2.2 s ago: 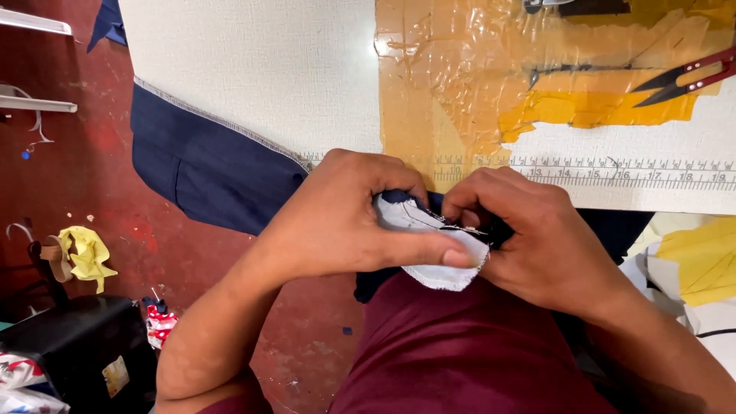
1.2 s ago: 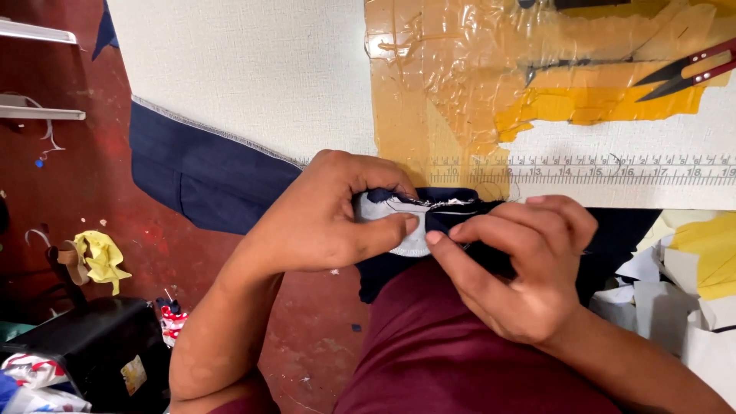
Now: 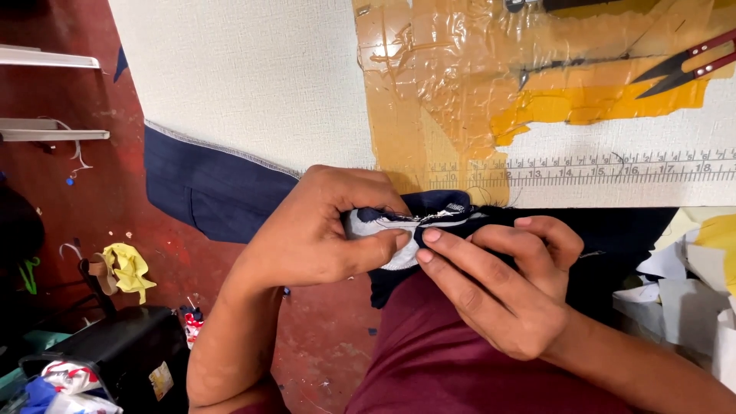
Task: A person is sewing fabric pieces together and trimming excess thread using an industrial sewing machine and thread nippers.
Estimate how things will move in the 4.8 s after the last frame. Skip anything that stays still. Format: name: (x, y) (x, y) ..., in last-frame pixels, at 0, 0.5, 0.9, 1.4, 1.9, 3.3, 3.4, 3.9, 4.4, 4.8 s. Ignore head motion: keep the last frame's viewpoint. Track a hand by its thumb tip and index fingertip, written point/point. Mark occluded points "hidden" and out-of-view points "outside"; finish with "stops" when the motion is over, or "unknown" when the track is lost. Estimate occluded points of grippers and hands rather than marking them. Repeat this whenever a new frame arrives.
navy embroidered garment with white facing: (403, 232) (392, 244) (387, 255) (366, 276) (366, 212) (500, 292) (499, 291) (486, 276) (471, 274) (462, 271)
left hand: (403, 236)/(408, 235) (412, 279)/(412, 190) (393, 217)/(392, 168) (359, 277)/(319, 262) unknown
right hand: (441, 260)/(425, 250) (469, 211)/(461, 194) (477, 221)/(474, 205) (451, 251)/(463, 229) (488, 201)/(483, 188) (514, 258)/(488, 251) (507, 257)/(488, 245) (499, 294)/(507, 281) (498, 289)/(503, 275) (495, 296)/(523, 274)

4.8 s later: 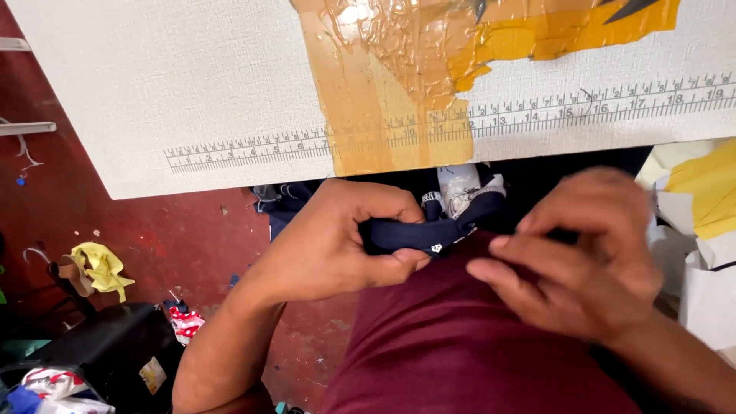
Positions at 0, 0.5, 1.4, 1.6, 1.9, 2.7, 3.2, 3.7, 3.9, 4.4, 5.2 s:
navy embroidered garment with white facing: (425, 230) (428, 238) (439, 235) (439, 230) (449, 224) (440, 222) (461, 214) (379, 240) (352, 262) (362, 235) (371, 233)
left hand: (422, 259)/(410, 258) (421, 258)/(408, 255) (431, 248)/(429, 238) (445, 245)/(438, 245) (452, 229)/(439, 238) (376, 245)/(363, 247) (329, 256)/(318, 234) (315, 250)/(317, 202) (332, 284)/(350, 210) (310, 264)/(319, 256) (365, 271)/(358, 248)
right hand: (462, 254)/(490, 227) (452, 253)/(457, 243) (471, 243)/(457, 224) (469, 241)/(457, 220) (461, 243)/(462, 231) (527, 227)/(538, 217) (673, 199)/(684, 180) unknown

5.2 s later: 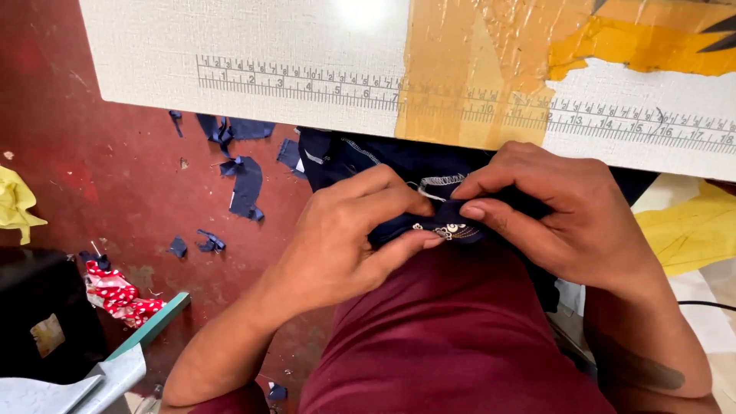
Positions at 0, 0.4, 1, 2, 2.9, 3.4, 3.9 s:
navy embroidered garment with white facing: (449, 201) (441, 201) (438, 198) (400, 194) (414, 200) (417, 197) (402, 206)
left hand: (438, 239)/(430, 214) (431, 233)/(422, 223) (399, 219)/(395, 213) (335, 204)/(351, 231) (395, 230)/(392, 224) (397, 239)/(387, 206) (328, 225)/(322, 255)
right hand: (468, 208)/(460, 197) (469, 216)/(454, 195) (456, 235)/(454, 181) (405, 234)/(415, 207) (448, 235)/(439, 204) (443, 228)/(437, 219) (439, 231)/(437, 229)

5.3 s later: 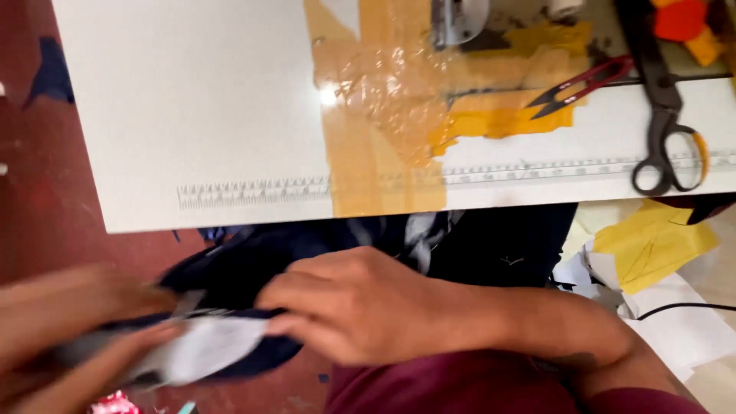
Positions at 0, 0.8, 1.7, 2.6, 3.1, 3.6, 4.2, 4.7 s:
navy embroidered garment with white facing: (293, 270) (283, 143) (278, 123) (297, 127) (287, 125) (277, 133) (270, 136) (277, 130)
left hand: (168, 323)/(176, 308) (436, 107)/(426, 104) (428, 68)/(422, 42) (425, 7)/(423, 16) (430, 74)/(425, 56) (424, 94)/(418, 88) (423, 98)/(436, 60) (420, 107)/(428, 69)
right hand: (276, 321)/(273, 303) (457, 131)/(460, 102) (458, 67)/(462, 21) (437, 110)/(438, 77) (460, 86)/(444, 37) (438, 104)/(436, 68) (437, 107)/(437, 70) (472, 135)/(480, 136)

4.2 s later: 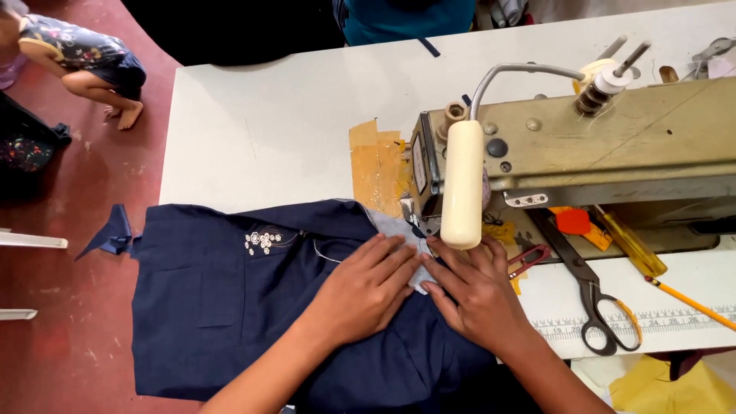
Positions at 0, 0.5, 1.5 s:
left hand: (411, 284)/(419, 259) (412, 285)/(416, 259) (422, 268)/(423, 241)
right hand: (425, 284)/(423, 260) (454, 307)/(461, 307) (443, 265)/(429, 235)

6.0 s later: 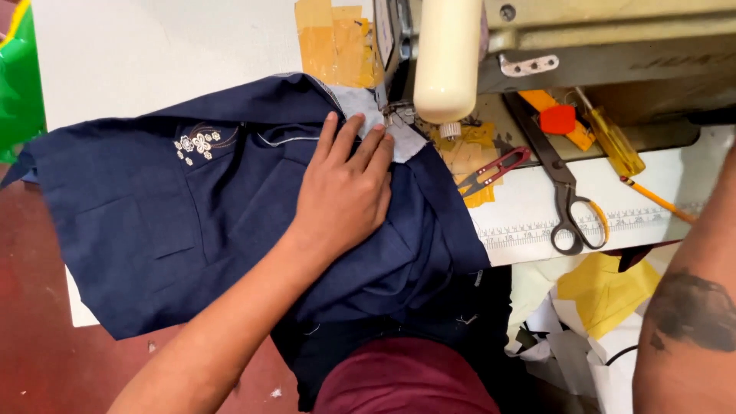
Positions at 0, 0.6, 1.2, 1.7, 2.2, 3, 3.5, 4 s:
navy embroidered garment with white facing: (270, 213) (264, 195) (276, 184) (279, 183) (277, 178) (251, 184) (249, 182) (242, 182)
left hand: (389, 170)/(394, 138) (361, 173)/(390, 150) (392, 159)/(379, 150) (384, 159)/(386, 136) (374, 151)/(374, 146) (388, 166)/(391, 149) (385, 156)/(386, 140) (379, 158)/(383, 141)

